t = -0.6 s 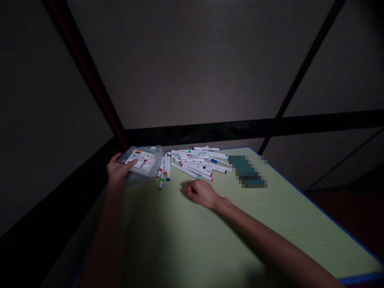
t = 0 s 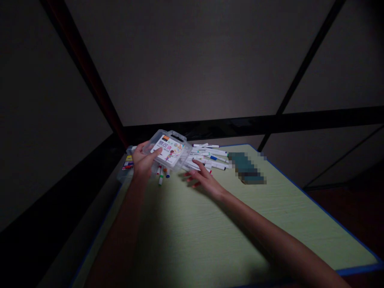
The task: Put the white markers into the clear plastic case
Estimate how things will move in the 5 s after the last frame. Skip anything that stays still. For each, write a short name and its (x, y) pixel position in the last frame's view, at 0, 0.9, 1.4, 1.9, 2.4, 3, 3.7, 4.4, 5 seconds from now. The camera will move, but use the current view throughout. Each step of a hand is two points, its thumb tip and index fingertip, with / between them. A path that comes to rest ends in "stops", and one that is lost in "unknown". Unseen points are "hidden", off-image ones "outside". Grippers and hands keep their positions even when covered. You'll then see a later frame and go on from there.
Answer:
clear plastic marker case with white label: (167, 150) (208, 174) (208, 175) (204, 179) stops
left hand: (162, 148)/(152, 143) (201, 187)/(187, 172) (202, 188)/(188, 168) (193, 178)/(185, 167) (193, 169)/(190, 162) (194, 170)/(191, 165) (193, 172)/(193, 165) (192, 172)/(191, 167) (192, 171)/(182, 153)
right hand: (191, 171)/(191, 161) (220, 173)/(219, 165) (220, 174)/(219, 165) (215, 182)/(216, 172) (216, 182)/(218, 168) (216, 181)/(218, 169) (215, 182)/(216, 169) (215, 183)/(215, 169) (216, 179)/(216, 170)

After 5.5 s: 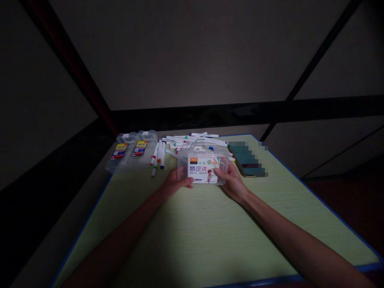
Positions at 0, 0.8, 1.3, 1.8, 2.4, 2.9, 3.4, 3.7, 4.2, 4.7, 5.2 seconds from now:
clear plastic marker case with white label: (203, 168) (205, 173) (204, 172) (204, 172) (204, 172) (201, 162) (198, 161) (200, 166) (208, 161) (204, 163) (203, 166)
left hand: (195, 181)/(195, 171) (196, 184)/(197, 179) (196, 184)/(198, 178) (197, 183)/(199, 179) (195, 184)/(197, 178) (193, 179)/(191, 170) (182, 173)/(184, 161) (184, 176)/(188, 164) (193, 188)/(198, 165) (212, 184)/(207, 180) (212, 185)/(207, 189)
right hand: (215, 170)/(215, 160) (225, 165)/(223, 157) (224, 166)/(223, 158) (223, 165)/(225, 158) (223, 165)/(225, 154) (224, 163)/(223, 156) (222, 165)/(219, 169) (223, 168)/(218, 169) (228, 162)/(224, 162) (222, 171)/(214, 169) (218, 176)/(210, 176)

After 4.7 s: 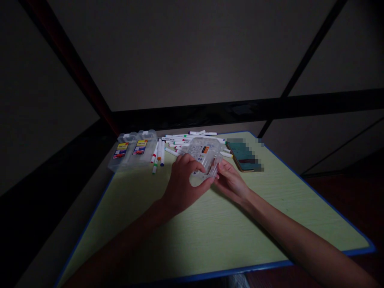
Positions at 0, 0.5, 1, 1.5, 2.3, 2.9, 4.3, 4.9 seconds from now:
clear plastic marker case with white label: (202, 158) (200, 161) (200, 160) (199, 158) (200, 169) (195, 171) (199, 183) (199, 187)
left hand: (209, 178)/(204, 173) (209, 179)/(205, 182) (200, 169)/(195, 175) (183, 154)/(180, 158) (164, 163)/(164, 169) (159, 167)/(159, 175) (167, 177)/(164, 173) (169, 178)/(165, 174)
right hand: (218, 165)/(211, 164) (214, 169)/(207, 170) (217, 165)/(213, 167) (225, 159)/(221, 163) unknown

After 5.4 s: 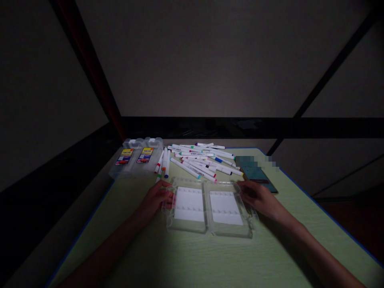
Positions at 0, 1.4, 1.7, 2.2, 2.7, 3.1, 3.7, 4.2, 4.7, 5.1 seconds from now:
clear plastic marker case with white label: (206, 207) (207, 207) (207, 207) (207, 208) (207, 208) (205, 210) (205, 212) (208, 213) (212, 213) (207, 199)
left hand: (174, 193)/(169, 188) (176, 202)/(181, 187) (179, 206)/(183, 186) (180, 206)/(183, 189) (179, 205)/(183, 190) (175, 197)/(181, 189) (173, 190)/(177, 186) (168, 202)/(178, 197) (175, 203)/(178, 193) (166, 185)/(168, 187)
right hand: (241, 194)/(235, 187) (242, 194)/(233, 182) (231, 199)/(226, 179) (229, 201)/(224, 182) (232, 199)/(225, 184) (247, 198)/(231, 197) (244, 195)/(237, 199) (246, 192)/(239, 196) (249, 191)/(240, 193) (246, 194)/(242, 197)

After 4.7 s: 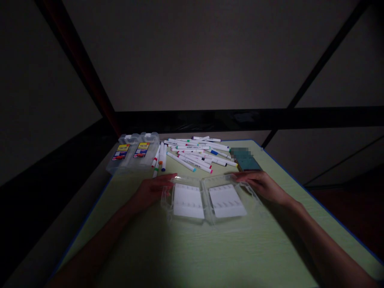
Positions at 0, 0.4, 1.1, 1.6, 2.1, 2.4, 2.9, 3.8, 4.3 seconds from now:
clear plastic marker case with white label: (207, 202) (202, 188) (199, 170) (202, 182) (206, 202) (205, 200) stops
left hand: (172, 193)/(175, 184) (162, 176)/(165, 179) (159, 172)/(160, 177) (163, 178)/(163, 178) (171, 192)/(166, 192) (170, 192)/(167, 194) (164, 190)/(168, 197) (173, 202)/(176, 179) (175, 207)/(179, 186)
right hand: (242, 180)/(235, 182) (239, 182)/(236, 186) (239, 181)/(239, 188) (241, 182)/(239, 184) (242, 178)/(236, 180) (239, 177)/(233, 179) (235, 181)/(230, 182) (233, 188)/(225, 174) (230, 193)/(223, 175)

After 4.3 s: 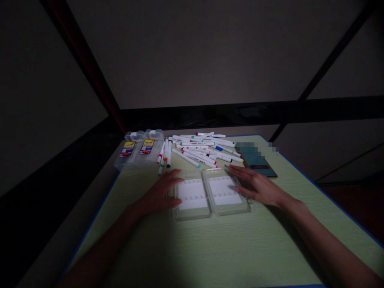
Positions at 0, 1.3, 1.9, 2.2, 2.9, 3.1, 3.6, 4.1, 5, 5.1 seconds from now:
small bunch of white markers: (164, 155) (164, 155) (164, 155) (164, 155) (167, 151) (166, 152) (168, 153) (178, 155) stops
right hand: (236, 188)/(228, 171) (238, 182)/(228, 174) (236, 180)/(229, 172) (233, 182)/(228, 175) (233, 182)/(227, 177) (232, 183)/(227, 177) (232, 184)/(226, 178) stops

